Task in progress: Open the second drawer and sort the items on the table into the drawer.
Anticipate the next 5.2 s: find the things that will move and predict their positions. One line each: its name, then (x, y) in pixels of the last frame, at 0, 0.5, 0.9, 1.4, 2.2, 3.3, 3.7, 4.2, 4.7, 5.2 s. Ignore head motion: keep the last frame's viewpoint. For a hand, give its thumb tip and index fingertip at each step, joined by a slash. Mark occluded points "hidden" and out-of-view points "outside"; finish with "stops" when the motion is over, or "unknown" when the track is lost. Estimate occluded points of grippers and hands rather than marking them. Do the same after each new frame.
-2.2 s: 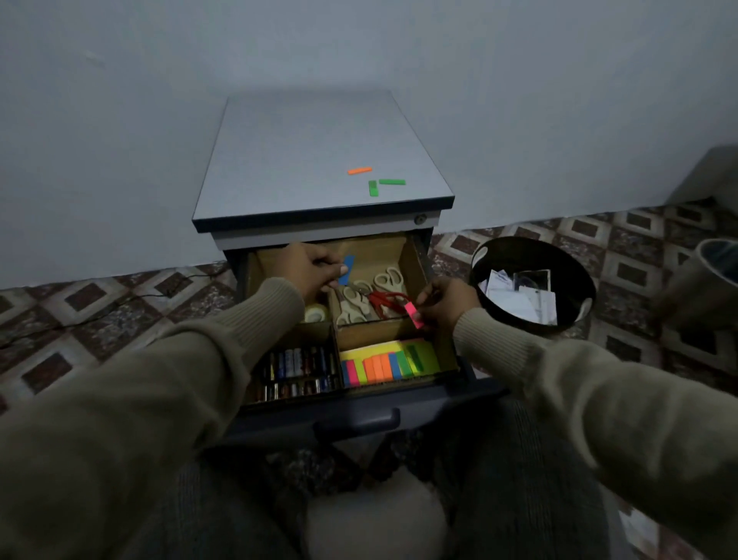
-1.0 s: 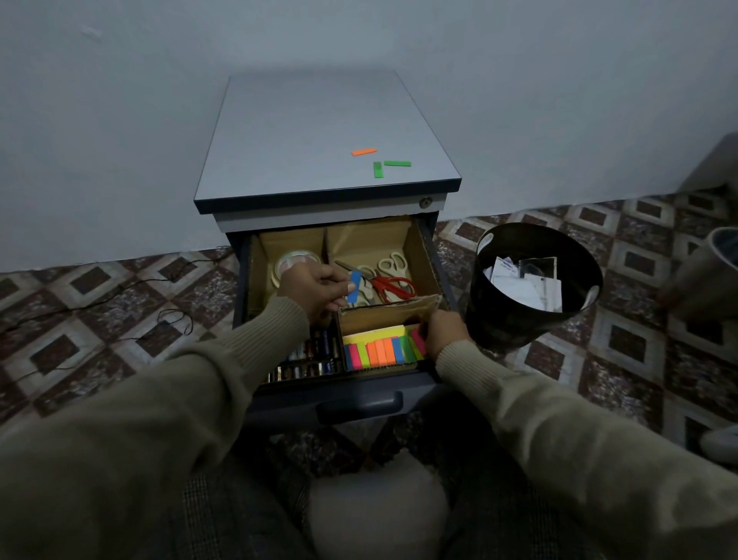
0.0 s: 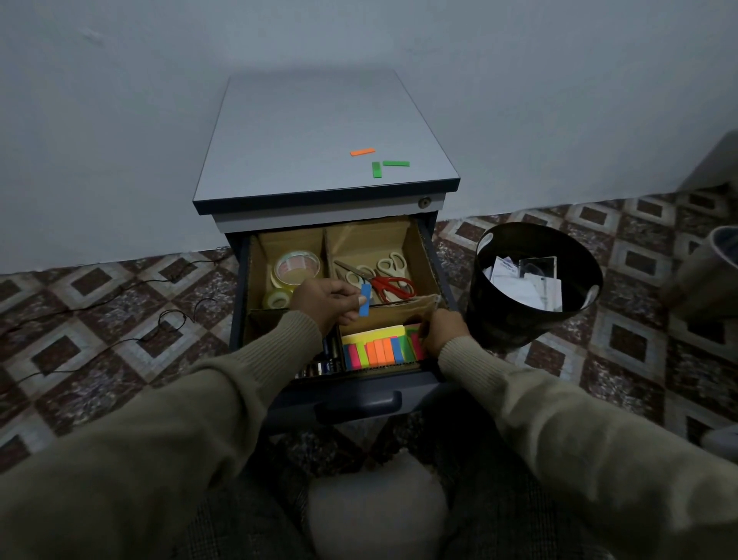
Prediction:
blue sticky note strip: (364, 299) (399, 301) (412, 303) (420, 327) (417, 343) stops
orange sticky note strip: (362, 151) (362, 151) (362, 151) (362, 151) (362, 151) (362, 151) (362, 151) (365, 150) (355, 163) (352, 174)
left hand: (360, 300)/(358, 294) (396, 300)/(394, 301) (408, 304)/(404, 304) (345, 315)/(348, 290) (348, 323)/(348, 294) (355, 230)/(358, 225) (349, 160)/(355, 156) (352, 154)/(357, 142) (357, 159)/(351, 157) (346, 175)/(347, 166)
right hand: (428, 326)/(428, 327) (413, 298)/(414, 294) (418, 305)/(422, 299) (429, 318)/(426, 317) (435, 319)/(430, 316) (429, 227)/(423, 224) (412, 160)/(402, 158) (368, 177)/(370, 165) (401, 176)/(396, 176) (401, 164)/(397, 157)

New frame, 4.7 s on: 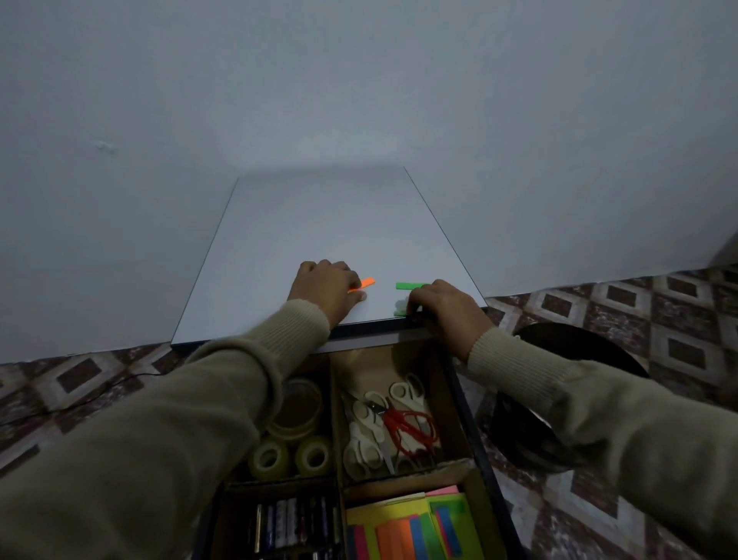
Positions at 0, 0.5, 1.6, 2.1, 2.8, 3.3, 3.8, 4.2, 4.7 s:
orange sticky note strip: (363, 284) (360, 298) (356, 356) (357, 460) (353, 493) (354, 503) (356, 507) (373, 497) (426, 493)
green sticky note strip: (401, 313) hidden (431, 361) (468, 507) hidden hidden hidden hidden hidden
green sticky note strip: (411, 285) (408, 287) (418, 351) (460, 498) hidden hidden hidden hidden hidden
left hand: (365, 283)/(359, 277) (353, 302)/(354, 288) (349, 358)/(349, 354) (346, 461)/(349, 447) (344, 491)/(343, 492) (346, 507)/(346, 504) (348, 511)/(348, 507) (369, 504)/(367, 498) (420, 498)/(416, 494)
right hand: (418, 307)/(411, 305) (416, 285)/(412, 274) (429, 349)/(426, 346) (477, 479)/(469, 464) (468, 487)/(458, 469) (465, 496)/(457, 482) (455, 499)/(452, 494) (456, 487)/(450, 480) (435, 496)/(440, 494)

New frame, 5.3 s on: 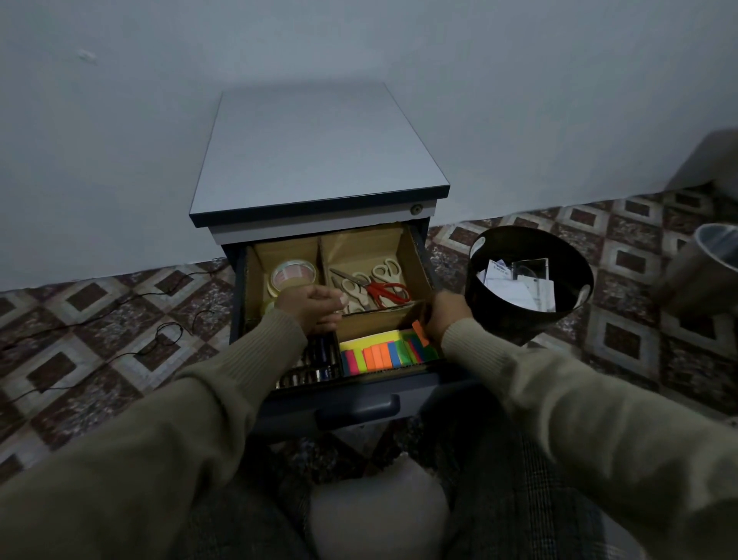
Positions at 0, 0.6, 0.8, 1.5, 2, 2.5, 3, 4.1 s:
gray drawer with cardboard dividers: (340, 327) (340, 327) (340, 327) (341, 329) (342, 328) (343, 318) (338, 275) (337, 260)
left hand: (348, 299)/(344, 296) (316, 317)/(314, 312) (311, 323)/(308, 317) (296, 424)/(297, 376) (285, 413)/(296, 375) (286, 387)/(297, 351) (275, 297)/(201, 235) (274, 246)/(230, 234)
right hand: (431, 311)/(428, 309) (425, 315)/(418, 312) (423, 318)/(413, 319) (408, 394)/(396, 356) (424, 387)/(408, 360) (421, 364)/(407, 341) (402, 276)/(461, 217) (395, 233)/(419, 223)

